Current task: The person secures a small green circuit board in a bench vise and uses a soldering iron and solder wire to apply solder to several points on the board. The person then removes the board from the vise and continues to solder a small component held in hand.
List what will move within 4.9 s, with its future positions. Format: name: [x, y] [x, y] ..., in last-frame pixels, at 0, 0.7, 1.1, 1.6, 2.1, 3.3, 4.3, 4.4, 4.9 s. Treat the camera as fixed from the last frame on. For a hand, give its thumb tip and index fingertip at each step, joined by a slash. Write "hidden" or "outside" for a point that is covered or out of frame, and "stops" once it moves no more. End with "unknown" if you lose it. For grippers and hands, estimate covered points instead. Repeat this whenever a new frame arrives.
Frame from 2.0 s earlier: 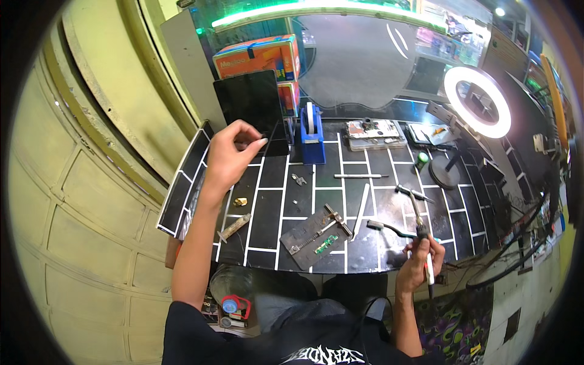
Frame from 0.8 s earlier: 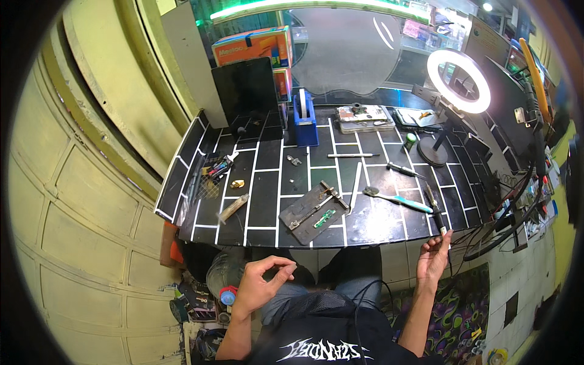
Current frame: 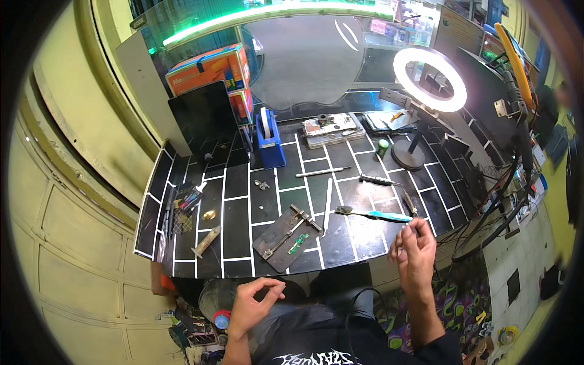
soldering iron with black and white handle: [413, 212] [421, 223] stops
left hand: [282, 287]/[283, 284] [276, 286]/[276, 283] [274, 289]/[276, 285] [275, 287]/[276, 283] [275, 285]/[278, 282] [281, 289]/[281, 284] [221, 208]/[215, 197] [197, 158]/[185, 151] [185, 128]/[179, 130]
right hand: [407, 230]/[407, 229] [391, 136]/[388, 133] [387, 134]/[387, 134] [389, 136]/[387, 131] [391, 134]/[383, 130] [336, 128]/[328, 105] [294, 107]/[295, 97] [274, 99]/[276, 97] [229, 119]/[234, 109]

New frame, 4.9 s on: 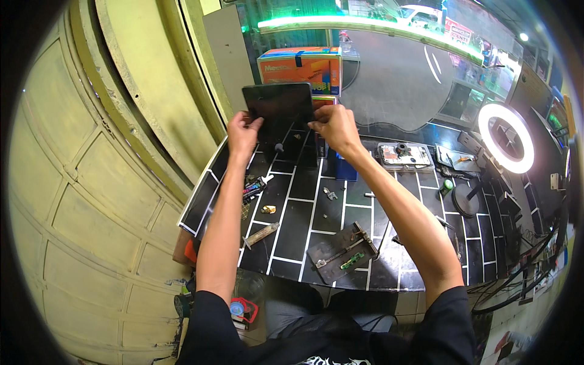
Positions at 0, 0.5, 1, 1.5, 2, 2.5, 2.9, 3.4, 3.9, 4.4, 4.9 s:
black tablet: [282, 121] [259, 113] [280, 123] [282, 121] [285, 125] stops
left hand: [259, 119]/[252, 118] [233, 111]/[228, 109] [262, 116]/[256, 119] [259, 114]/[249, 113] [256, 111]/[246, 107] [321, 307]/[326, 289] [405, 324]/[415, 310] [489, 326]/[489, 319] unknown
right hand: [310, 123]/[316, 115] [288, 117]/[293, 109] [311, 121]/[316, 116] [314, 124]/[315, 120] [353, 195]/[364, 184] [455, 341]/[461, 336] [504, 334]/[506, 331] unknown

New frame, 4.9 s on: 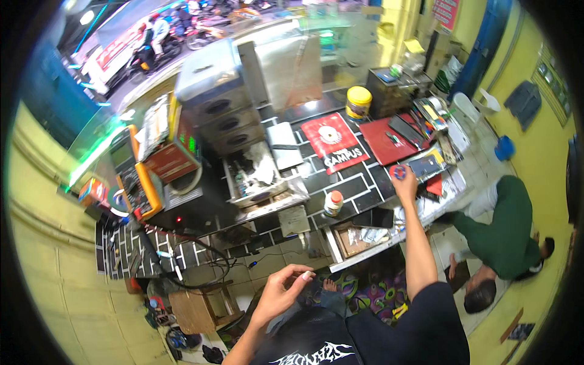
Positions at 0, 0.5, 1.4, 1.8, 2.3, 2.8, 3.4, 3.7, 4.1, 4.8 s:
soldering iron with black and white handle: [175, 262] [175, 262] [175, 262] [175, 262] [175, 262] [175, 262] [175, 262] [175, 262] [190, 258] [159, 267]
red spool of solder wire: [398, 172] [213, 281] [125, 294] [127, 289] [129, 289] [130, 268] [138, 303] [130, 304] [137, 301] [133, 291]
left hand: [304, 276]/[308, 270] [196, 299]/[194, 274] [122, 290]/[125, 287] [125, 285]/[129, 283] [131, 275]/[134, 278] [129, 272]/[131, 272] [138, 293]/[141, 294] [130, 294]/[132, 295] [135, 290]/[139, 290] [134, 282]/[135, 280]
right hand: [387, 177]/[397, 165] [231, 293]/[200, 265] [137, 289]/[133, 286] [129, 269]/[126, 265] [136, 269]/[131, 263] [137, 263]/[135, 260] [142, 287]/[141, 284] [151, 277]/[152, 277] [194, 278]/[201, 269] [161, 276]/[165, 265]

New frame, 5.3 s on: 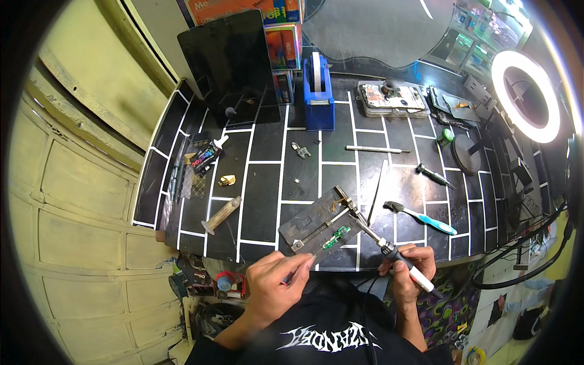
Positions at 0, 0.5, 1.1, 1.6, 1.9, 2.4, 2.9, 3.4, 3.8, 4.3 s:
soldering iron with black and white handle: [391, 253] [384, 273] [376, 275] stops
red spool of solder wire: [287, 278] [320, 255] [320, 262] [320, 258] [322, 256] stops
right hand: [395, 263]/[406, 251] [394, 275]/[404, 276] [385, 278]/[395, 280] [388, 278]/[394, 280] [389, 275]/[394, 280] stops

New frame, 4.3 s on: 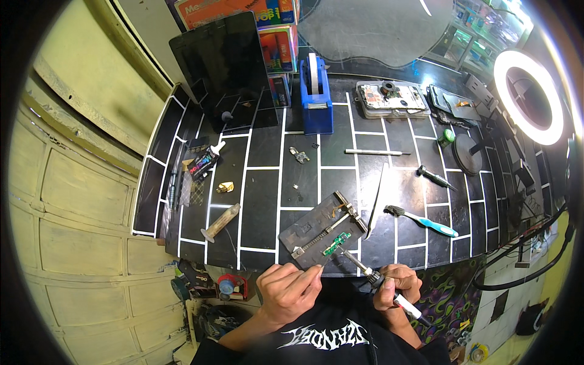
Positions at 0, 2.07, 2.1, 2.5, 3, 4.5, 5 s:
soldering iron with black and white handle: [376, 279] [374, 244] [372, 243] [385, 241] [372, 241] [375, 271] [374, 271]
red spool of solder wire: [326, 263] [342, 270] [340, 271] [309, 304] [305, 303] [327, 247] [327, 246]
left hand: [316, 273]/[318, 268] [335, 277]/[336, 270] [335, 277]/[336, 270] [333, 283]/[336, 276] [334, 287]/[334, 277] [317, 255]/[317, 249] [318, 254]/[319, 249]
right hand: [386, 277]/[395, 283] [361, 267]/[374, 253] [353, 265]/[371, 253] [353, 260]/[382, 254] [346, 266]/[373, 249] [381, 270]/[390, 274] [382, 271]/[392, 274]

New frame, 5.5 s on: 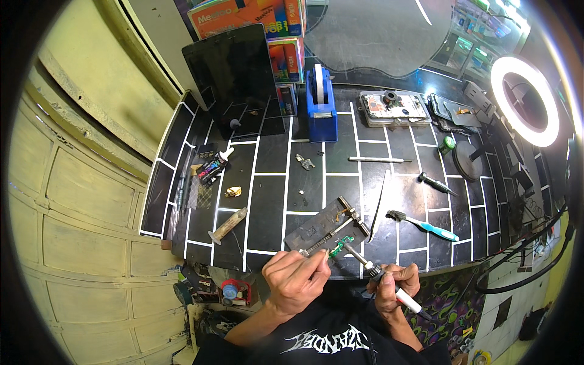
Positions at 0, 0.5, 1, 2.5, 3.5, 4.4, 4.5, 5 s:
soldering iron with black and white handle: [377, 275] [378, 274] [378, 274] [376, 276] [378, 274] [389, 246] [383, 243] [359, 253]
red spool of solder wire: [330, 249] [331, 249] [332, 250] [335, 252] [337, 253] [342, 269] [342, 270] [345, 280]
left hand: [323, 257]/[323, 252] [324, 258]/[324, 252] [324, 258]/[325, 253] [326, 262]/[331, 255] [326, 263]/[332, 256] [332, 272]/[337, 265] [335, 277]/[340, 270] [335, 285]/[338, 278]
right hand: [384, 274]/[394, 277] [385, 274]/[393, 276] [385, 274]/[395, 277] [384, 275]/[393, 278] [386, 274]/[395, 277] [374, 267]/[390, 257] [365, 267]/[382, 253] [366, 269]/[365, 245]

